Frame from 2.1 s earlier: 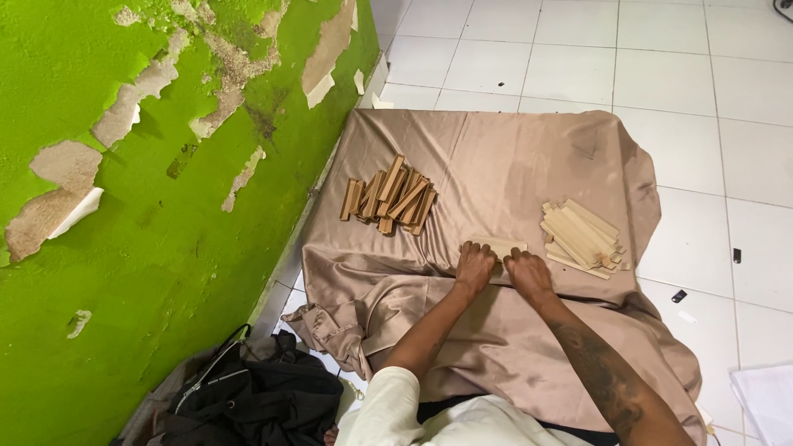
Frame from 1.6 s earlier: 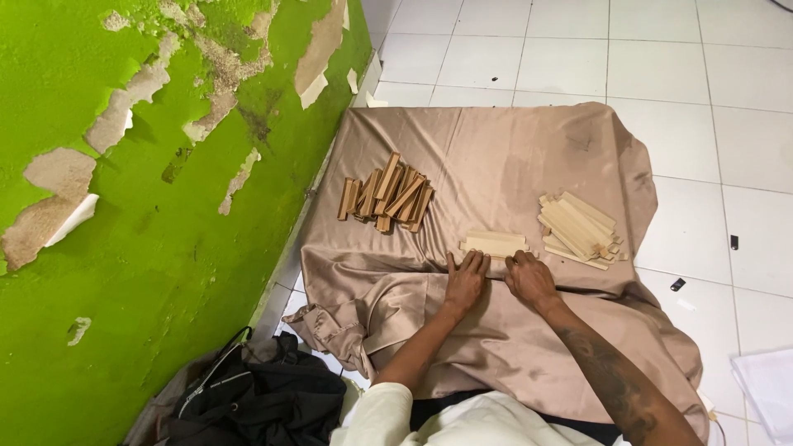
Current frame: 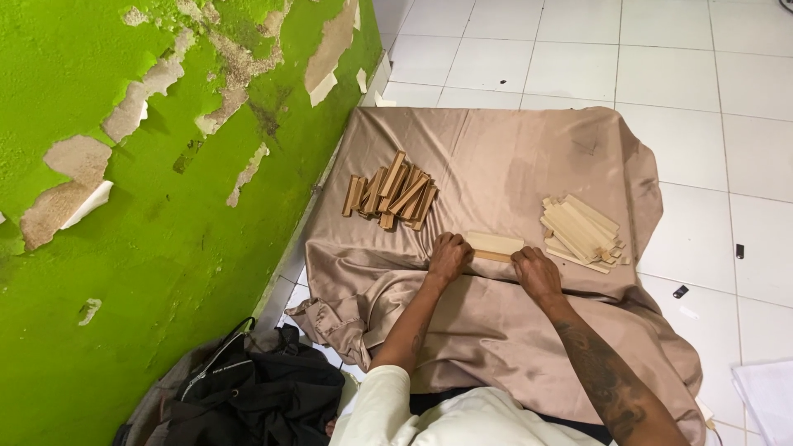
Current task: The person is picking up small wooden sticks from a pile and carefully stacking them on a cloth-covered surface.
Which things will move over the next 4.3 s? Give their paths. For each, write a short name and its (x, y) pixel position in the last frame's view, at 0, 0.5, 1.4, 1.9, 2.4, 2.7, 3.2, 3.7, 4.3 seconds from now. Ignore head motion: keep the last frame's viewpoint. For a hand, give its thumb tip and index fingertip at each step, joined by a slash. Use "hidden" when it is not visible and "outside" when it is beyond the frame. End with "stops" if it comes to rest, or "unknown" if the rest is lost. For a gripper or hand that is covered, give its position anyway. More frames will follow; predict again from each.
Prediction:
flat tan cardboard box blank: (493, 247) (493, 248) (493, 251) (497, 254) (496, 256) (495, 255) (496, 255) (495, 261) (494, 265)
left hand: (471, 255)/(469, 253) (467, 252)/(468, 250) (472, 248)/(474, 245) (476, 250)/(482, 242) (477, 255)/(487, 244) (474, 256)/(488, 241) (480, 249)/(483, 246) (477, 256)/(481, 257) (483, 263)/(484, 257)
right hand: (515, 265)/(514, 261) (512, 265)/(509, 261) (509, 257)/(506, 258) (508, 260)/(509, 246) (509, 263)/(503, 249) (508, 262)/(504, 245) (511, 256)/(507, 251) (510, 263)/(506, 265) (504, 269)/(506, 269)

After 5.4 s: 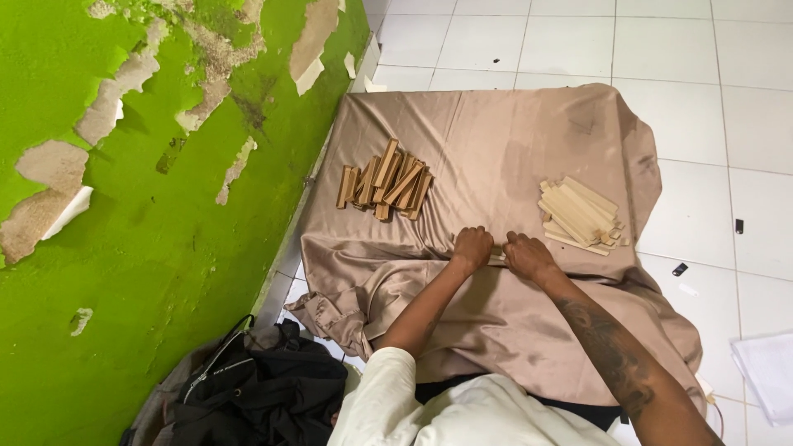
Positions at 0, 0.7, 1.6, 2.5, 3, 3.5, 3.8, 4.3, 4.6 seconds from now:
flat tan cardboard box blank: (498, 250) (494, 252) (488, 233) (486, 232) (486, 226) (490, 221) stops
left hand: (483, 249)/(482, 245) (481, 254)/(481, 242) (474, 260)/(477, 248) (479, 258)/(481, 245) (479, 254)/(482, 236) (482, 247)/(480, 231) stops
right hand: (509, 260)/(512, 259) (500, 268)/(508, 254) (487, 267)/(483, 254) (494, 265)/(491, 256) (491, 255)/(490, 248) (492, 248)/(492, 246) stops

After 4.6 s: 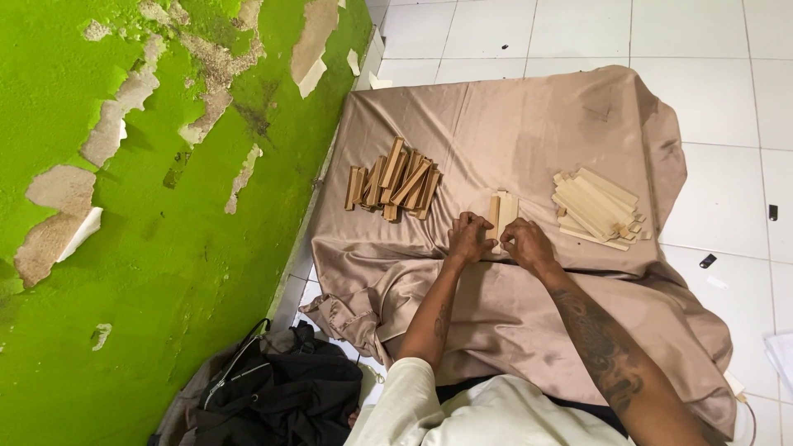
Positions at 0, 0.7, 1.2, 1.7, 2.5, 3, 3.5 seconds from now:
flat tan cardboard box blank: (503, 217) (503, 217) (499, 221) (502, 240) (510, 232) stops
left hand: (494, 244)/(490, 228) (493, 242)/(490, 228) (492, 240)/(483, 215) (482, 231)/(486, 224) (513, 263)/(509, 246) stops
right hand: (504, 246)/(504, 244) (504, 246)/(503, 242) (491, 256)/(494, 239) (517, 254)/(509, 237) (522, 286)/(519, 248) (545, 333)/(544, 308) (624, 408)/(602, 388)

